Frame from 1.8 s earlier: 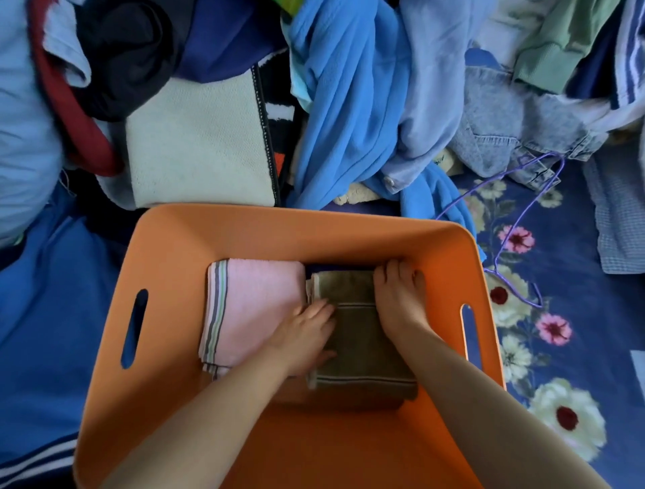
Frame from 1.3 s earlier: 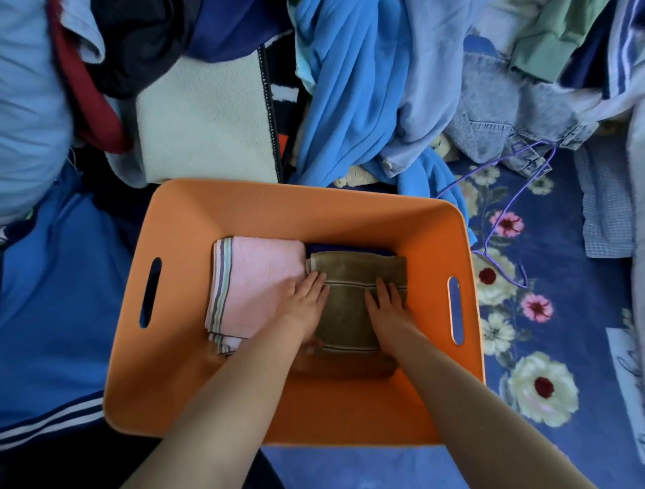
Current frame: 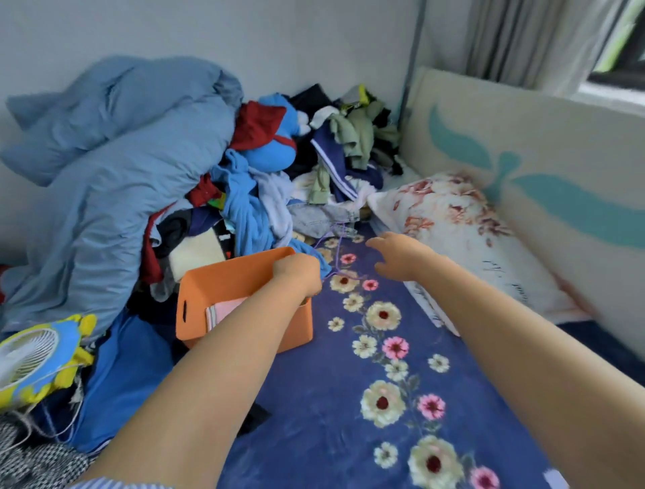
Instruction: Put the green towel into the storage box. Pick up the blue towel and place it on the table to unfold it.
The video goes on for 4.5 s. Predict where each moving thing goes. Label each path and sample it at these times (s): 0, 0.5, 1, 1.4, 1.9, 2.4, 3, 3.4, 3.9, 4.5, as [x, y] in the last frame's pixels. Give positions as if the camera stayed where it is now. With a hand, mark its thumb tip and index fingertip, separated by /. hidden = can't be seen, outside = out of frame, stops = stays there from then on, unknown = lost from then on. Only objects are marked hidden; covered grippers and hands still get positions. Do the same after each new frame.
left hand: [312, 272]/[308, 273] outside unknown
right hand: [376, 261]/[365, 239] outside unknown

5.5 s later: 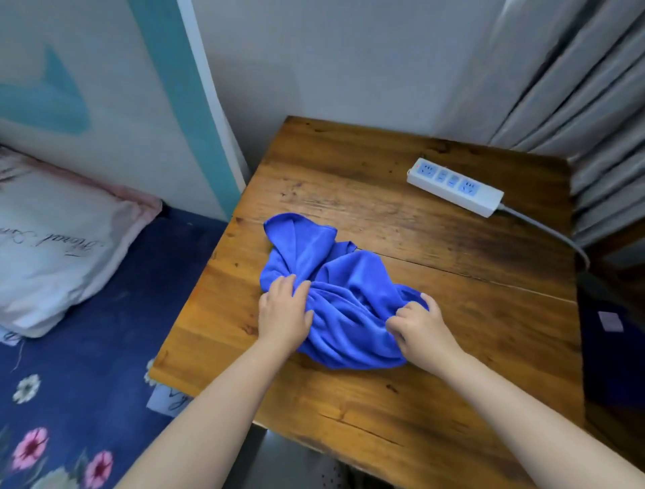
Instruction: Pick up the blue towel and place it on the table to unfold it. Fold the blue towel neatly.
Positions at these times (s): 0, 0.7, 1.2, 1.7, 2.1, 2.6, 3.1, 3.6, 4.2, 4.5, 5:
blue towel: [341, 297] [341, 314] [331, 314] [353, 275] [374, 291] [368, 273] [344, 151] [341, 150] [340, 85] [355, 173] [340, 310]
left hand: [313, 314]/[306, 282] [271, 345]/[271, 351] [279, 319]/[273, 318] [316, 220]/[317, 211] [320, 272]/[309, 256] [301, 192]/[296, 210] outside outside/[218, 30] outside [261, 111]/[238, 113] [262, 262]/[258, 262]
right hand: [412, 360]/[404, 355] [379, 369]/[381, 371] [337, 377]/[342, 368] [437, 297]/[434, 292] [437, 338]/[439, 334] [462, 275]/[461, 277] outside [534, 51]/[546, 74] outside [470, 195]/[482, 205] [404, 320]/[422, 329]

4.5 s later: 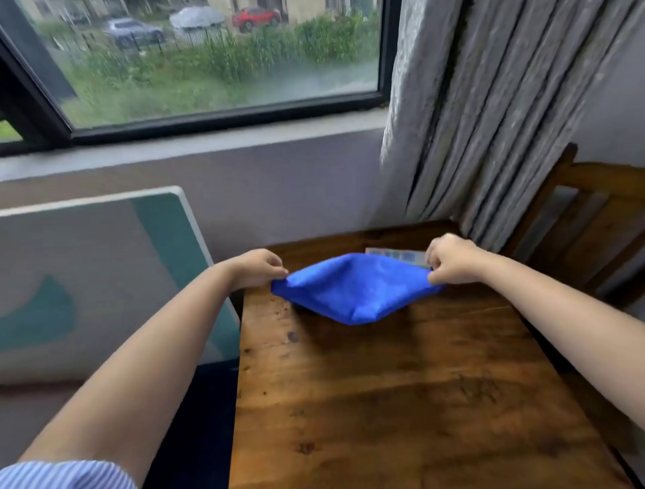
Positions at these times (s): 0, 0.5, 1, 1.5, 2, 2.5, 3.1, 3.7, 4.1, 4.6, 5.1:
blue towel: [357, 287] [374, 393] [374, 393] [371, 382] [374, 379] [373, 384] [372, 384] [373, 386] [375, 376] [373, 323] [371, 280]
left hand: [283, 272]/[277, 281] [300, 382]/[291, 385] [301, 333]/[301, 341] [298, 326]/[292, 329] [295, 313]/[296, 316] [299, 321]/[297, 323] [302, 328]/[296, 335] [306, 329]/[300, 336] [289, 321]/[289, 318] [282, 270]/[284, 274] [268, 252]/[267, 251]
right hand: [431, 277]/[443, 281] [427, 374]/[440, 374] [405, 337]/[413, 340] [389, 305]/[386, 307] [425, 307]/[423, 310] [422, 302]/[421, 305] [418, 306]/[417, 309] [422, 303]/[421, 309] [424, 295]/[423, 299] [454, 256]/[439, 248] [469, 245]/[468, 254]

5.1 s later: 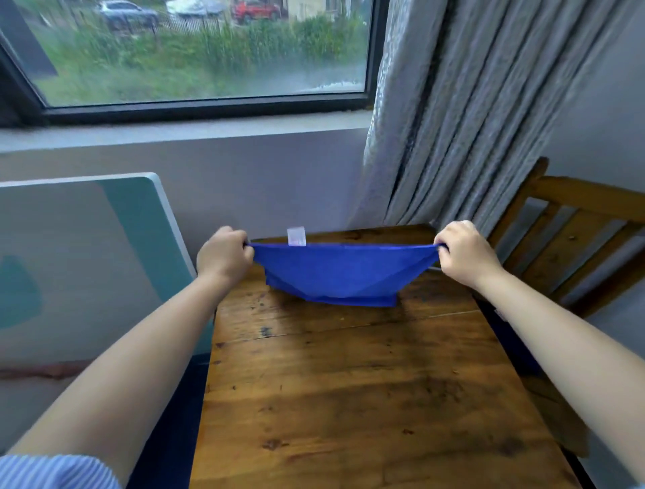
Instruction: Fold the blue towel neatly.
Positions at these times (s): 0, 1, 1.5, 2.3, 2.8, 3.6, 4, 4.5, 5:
blue towel: [341, 272] [329, 246] [333, 364] [328, 349] [325, 347] stops
left hand: [241, 240]/[240, 240] [234, 245]/[234, 244] [245, 394]/[249, 392] [243, 337]/[249, 338] [246, 325]/[250, 329] [247, 323]/[246, 329] [269, 344]/[248, 329] [267, 356]/[257, 348] [294, 389]/[277, 384]
right hand: [438, 244]/[438, 253] [439, 202]/[436, 206] [441, 385]/[442, 385] [392, 304]/[390, 306] [378, 300]/[380, 304] [378, 301]/[379, 302] [365, 335]/[358, 319] [341, 378]/[344, 366] [355, 376]/[354, 358]

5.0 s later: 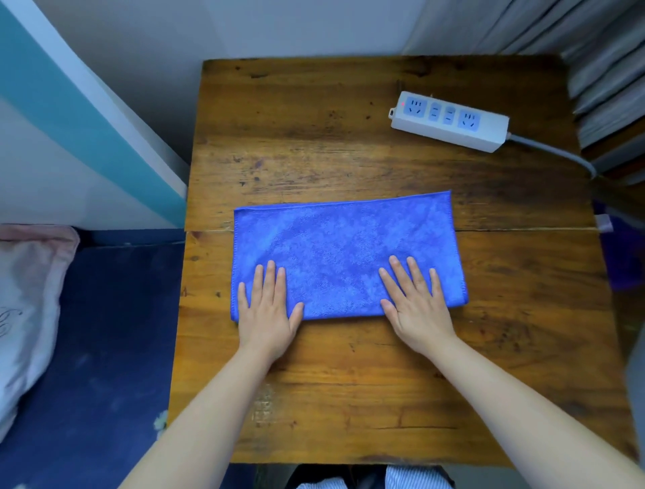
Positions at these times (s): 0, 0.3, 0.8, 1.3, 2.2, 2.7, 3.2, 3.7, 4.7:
blue towel: [346, 258] [346, 258] [346, 258] [347, 259] [286, 262] [295, 257] [280, 258] [280, 258] [262, 303]
left hand: [300, 308]/[279, 290] [320, 288]/[295, 252] [358, 275]/[335, 253] [355, 269]/[332, 238] [240, 296]/[237, 292] [260, 272]/[260, 271] [230, 290]/[223, 284] [272, 352]/[263, 312] [234, 358]/[240, 343]
right hand: [385, 300]/[387, 273] [434, 283]/[446, 254] [432, 260]/[461, 246] [435, 256]/[437, 256] [328, 307]/[328, 288] [347, 346]/[336, 295] [321, 345]/[310, 299] [321, 314]/[316, 303] [348, 355]/[302, 318]

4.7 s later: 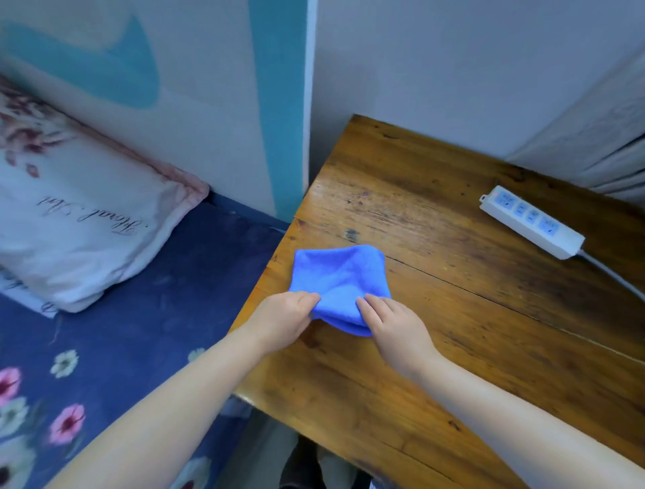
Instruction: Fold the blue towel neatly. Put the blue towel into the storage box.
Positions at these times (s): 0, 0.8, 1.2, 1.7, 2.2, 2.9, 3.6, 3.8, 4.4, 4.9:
blue towel: [341, 285] outside outside outside outside outside outside outside outside outside
left hand: [308, 313]/[310, 308] outside outside outside outside outside outside outside outside outside
right hand: [386, 359]/[364, 311] outside outside outside outside outside outside outside outside outside

